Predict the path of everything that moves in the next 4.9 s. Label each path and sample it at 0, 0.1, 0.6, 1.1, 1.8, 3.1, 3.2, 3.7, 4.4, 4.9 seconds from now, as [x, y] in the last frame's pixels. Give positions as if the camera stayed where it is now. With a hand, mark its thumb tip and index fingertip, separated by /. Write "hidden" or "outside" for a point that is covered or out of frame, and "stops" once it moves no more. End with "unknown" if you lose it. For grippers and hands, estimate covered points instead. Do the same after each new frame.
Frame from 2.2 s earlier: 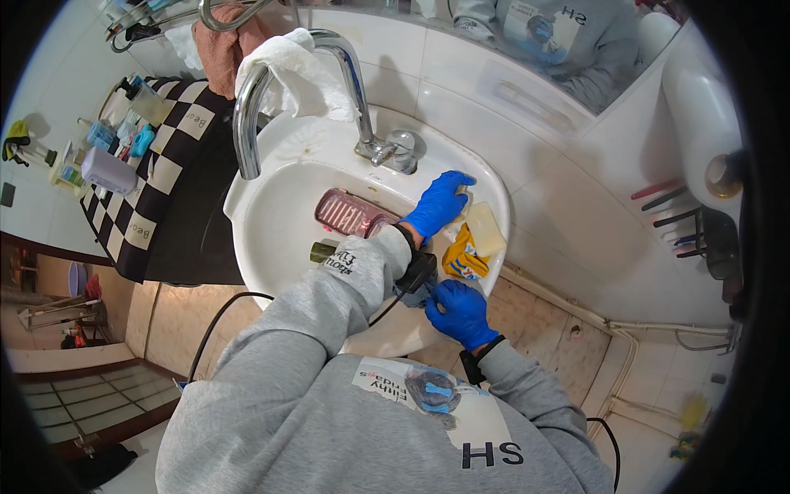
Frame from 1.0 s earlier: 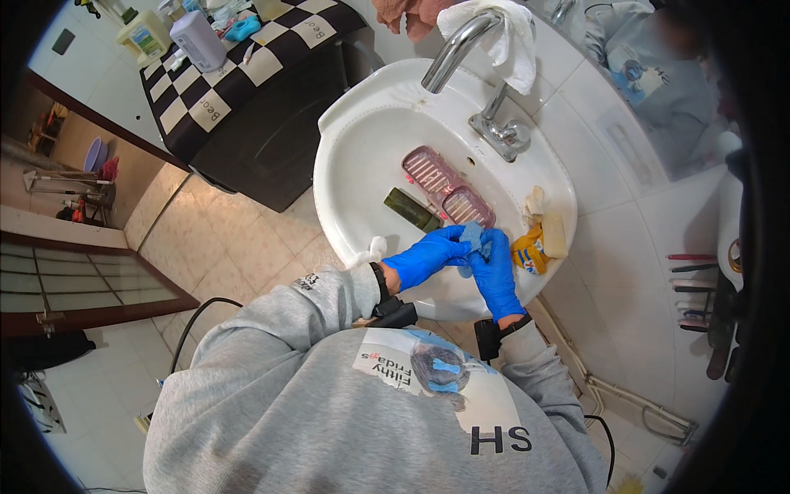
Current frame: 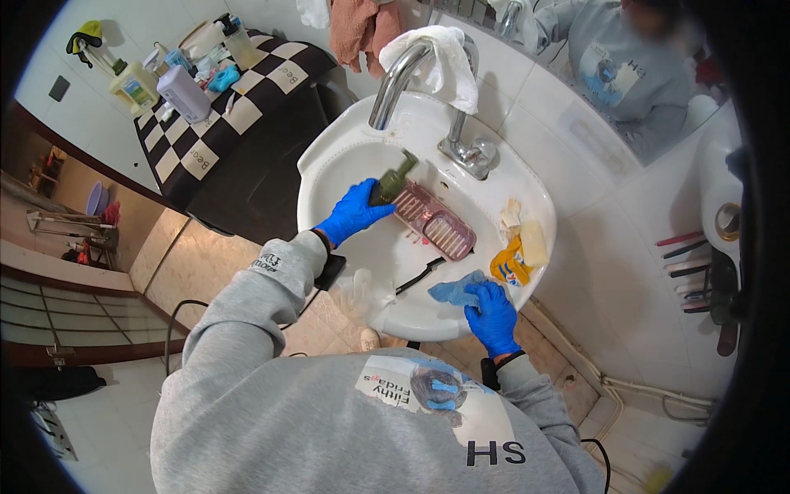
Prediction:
dark green pump bottle: [391, 184] [390, 157] [430, 118] stops
blue cloth: [458, 290] [458, 290] [460, 288] [460, 287] [460, 289] [430, 289] stops
thin black cleaning brush: [420, 275] [420, 275] [420, 275] [420, 275] [427, 264] [422, 255] [409, 247] [400, 227] [388, 252] [405, 250]
translucent mauve slotted soap dish insert: [431, 220] [431, 220] [431, 220] [431, 220] [431, 220] [363, 198] [350, 198] [305, 202] [362, 204] [386, 204]
salmon pink soap dish base: [428, 224] [428, 224] [428, 224] [428, 224] [428, 224] [360, 201] [347, 201] [302, 206] [358, 209] [383, 209]
left hand: [393, 208]/[383, 188] [402, 181]/[389, 162] [435, 131]/[423, 110] [403, 223]/[406, 228] [406, 260]/[407, 256] [352, 202]/[355, 193] [340, 202]/[343, 189] [313, 208]/[312, 201] [364, 199]/[365, 194] [379, 197]/[379, 196]
right hand: [471, 304]/[471, 290] [471, 304]/[471, 291] [469, 307]/[472, 291] [468, 306]/[470, 291] [471, 305]/[472, 290] [428, 289]/[434, 287] [415, 254]/[420, 253] [417, 235]/[412, 234] [443, 269]/[437, 248] [452, 266]/[438, 246]

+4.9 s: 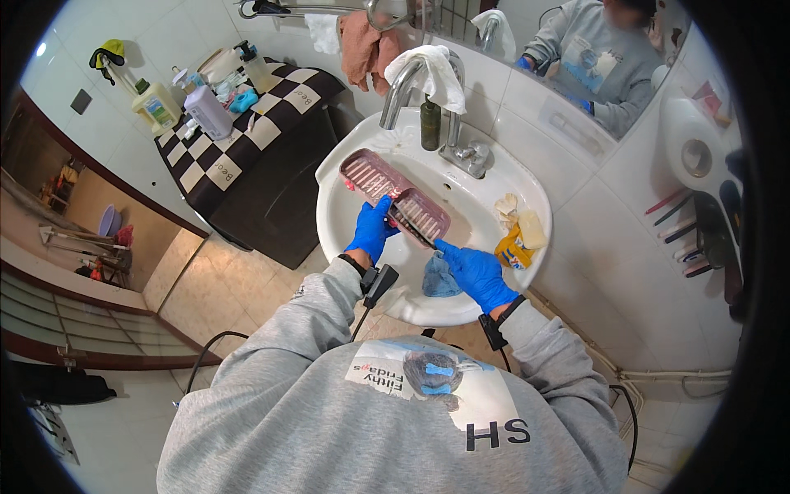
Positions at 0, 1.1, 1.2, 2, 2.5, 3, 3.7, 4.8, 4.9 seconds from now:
thin black cleaning brush: [415, 231] [417, 176] [409, 182] [400, 181] [403, 188] [430, 171] [427, 175] [457, 208] [457, 210]
translucent mauve slotted soap dish insert: [396, 196] [417, 200] [421, 204] [436, 208] [435, 209] [425, 206] [434, 203] [456, 241] [453, 242]
salmon pink soap dish base: [394, 200] [410, 205] [415, 208] [426, 212] [426, 214] [413, 213] [397, 215] [409, 232] [409, 236]
left hand: [389, 197]/[389, 199] [414, 213]/[413, 204] [416, 215]/[414, 205] [418, 208]/[422, 206] [420, 209]/[419, 206] [411, 206]/[409, 208] [390, 211]/[388, 212] [398, 234]/[394, 223] [400, 237]/[394, 225]
right hand: [459, 255]/[444, 238] [437, 211]/[437, 199] [435, 213]/[433, 195] [436, 213]/[436, 198] [436, 214]/[437, 201] [446, 210]/[452, 201] [450, 213]/[455, 209] [469, 240]/[473, 240] [467, 240]/[471, 241]

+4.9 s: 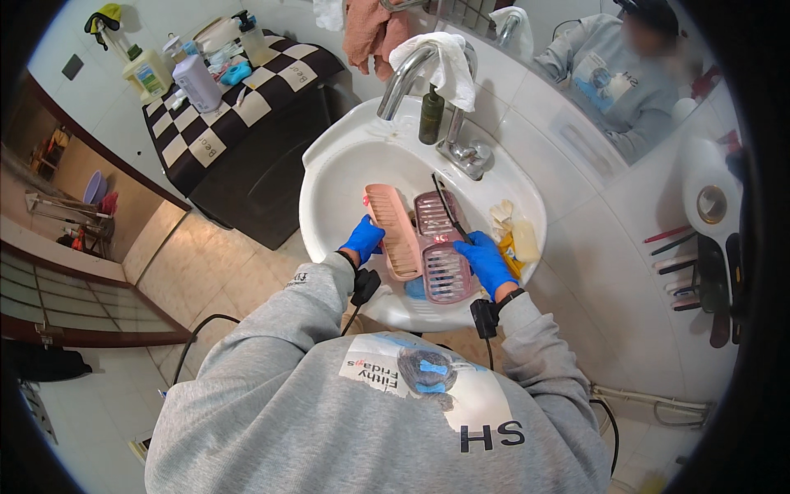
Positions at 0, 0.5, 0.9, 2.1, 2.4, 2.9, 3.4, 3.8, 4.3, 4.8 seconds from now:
thin black cleaning brush: [451, 214] [438, 201] [434, 151] [432, 145] [434, 146] [423, 144] [427, 150] [436, 151] [429, 177] [378, 205]
translucent mauve slotted soap dish insert: [442, 245] [430, 234] [394, 221] [384, 217] [383, 215] [381, 217] [386, 216] [387, 217] [385, 216] [392, 221]
salmon pink soap dish base: [395, 231] [388, 228] [400, 198] stops
left hand: [386, 231]/[381, 217] [389, 209]/[381, 209] [381, 209]/[388, 206] [372, 204]/[380, 202] [371, 203]/[378, 200] [367, 204]/[375, 201] [373, 205]/[380, 201] [373, 204]/[381, 201] [373, 204]/[373, 196] [389, 218]/[375, 192]
right hand: [457, 243]/[460, 244] [447, 234]/[448, 233] [453, 182]/[456, 169] [458, 161]/[459, 150] [456, 156]/[461, 153] [457, 159]/[465, 158] [463, 161]/[471, 160] [466, 158]/[477, 154] [454, 194]/[458, 184] [406, 218]/[398, 210]

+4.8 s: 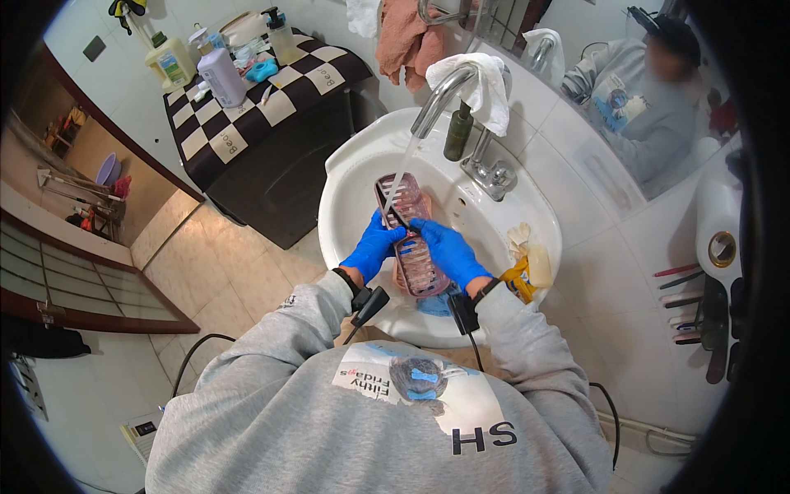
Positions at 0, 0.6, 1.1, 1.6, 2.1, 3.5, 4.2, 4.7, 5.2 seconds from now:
thin black cleaning brush: [399, 219] [416, 209] [410, 215] [401, 220] [398, 213] [414, 225] [435, 229] [421, 235] [421, 238]
translucent mauve slotted soap dish insert: [411, 235] [415, 238] [407, 238] [401, 243] [398, 235] [384, 229] [383, 217] [387, 212] [388, 210]
left hand: [408, 232]/[396, 205] [411, 237]/[398, 209] [405, 238]/[391, 212] [397, 241]/[380, 215] [388, 227]/[389, 211] [373, 212]/[369, 196] [381, 213]/[371, 199] [380, 211]/[375, 195] [380, 206]/[377, 193]
right hand: [426, 234]/[418, 225] [426, 232]/[418, 220] [418, 235]/[412, 223] [415, 242]/[410, 229] [418, 237]/[413, 224] [437, 243]/[433, 238] [459, 253]/[454, 249] [439, 272]/[441, 267] [438, 267]/[440, 264]

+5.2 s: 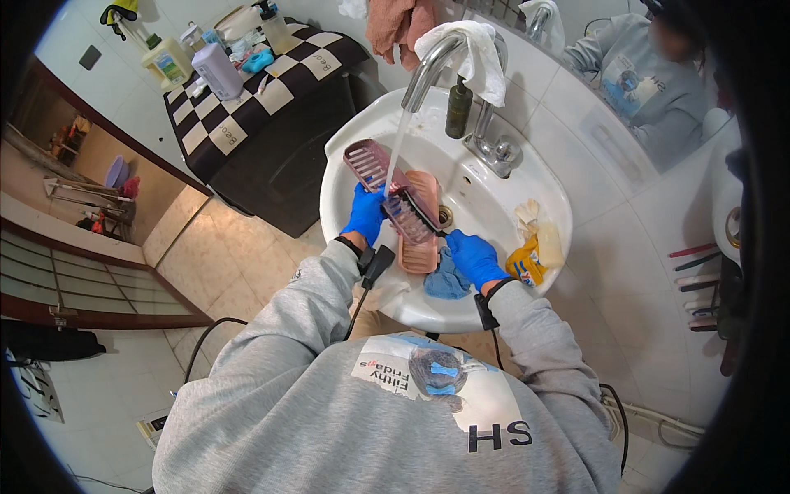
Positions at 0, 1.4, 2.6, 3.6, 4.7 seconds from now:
thin black cleaning brush: [426, 219] [486, 222] [454, 247] stops
translucent mauve slotted soap dish insert: [391, 191] [381, 215] [385, 223] stops
left hand: [383, 188]/[379, 175] [375, 208]/[364, 197] [375, 216]/[369, 205] [379, 216]/[372, 205] [381, 214]/[377, 203]
right hand: [444, 249]/[447, 246] [492, 240]/[498, 239] [495, 141]/[493, 137] [492, 148]/[491, 145] [495, 153]/[499, 136]

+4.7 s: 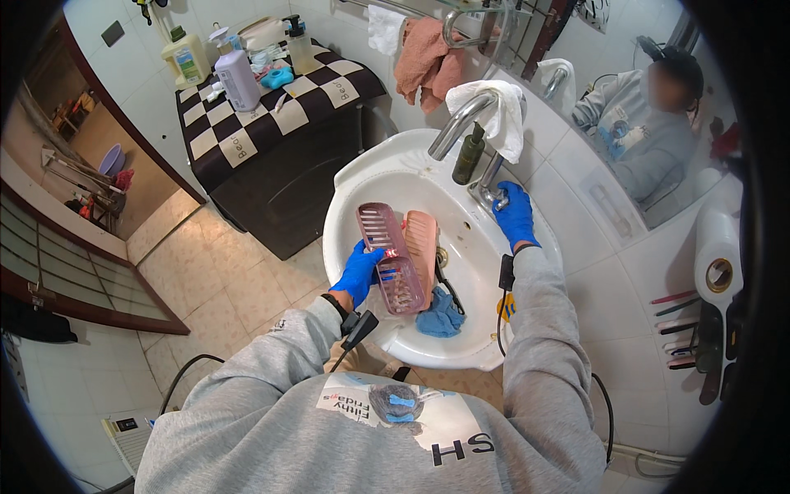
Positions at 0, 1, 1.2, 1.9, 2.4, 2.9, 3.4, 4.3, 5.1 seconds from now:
translucent mauve slotted soap dish insert: [390, 258] [397, 257] [398, 256] [400, 254] [399, 256] [399, 254] [399, 254] [400, 251] [406, 244]
left hand: [383, 250]/[378, 238] [389, 249]/[385, 238] [390, 249]/[386, 238] [392, 245]/[387, 236] [394, 246]/[392, 236] [393, 245]/[389, 236] [394, 245]/[391, 236] [393, 242]/[390, 232] [398, 234]/[395, 224]
right hand: [495, 201]/[501, 185] [498, 198]/[502, 186] [499, 197]/[502, 186] [496, 197]/[502, 188] [480, 210]/[497, 213] [480, 205]/[493, 212] [477, 209]/[488, 214] [479, 203]/[488, 210] [497, 201]/[499, 202]

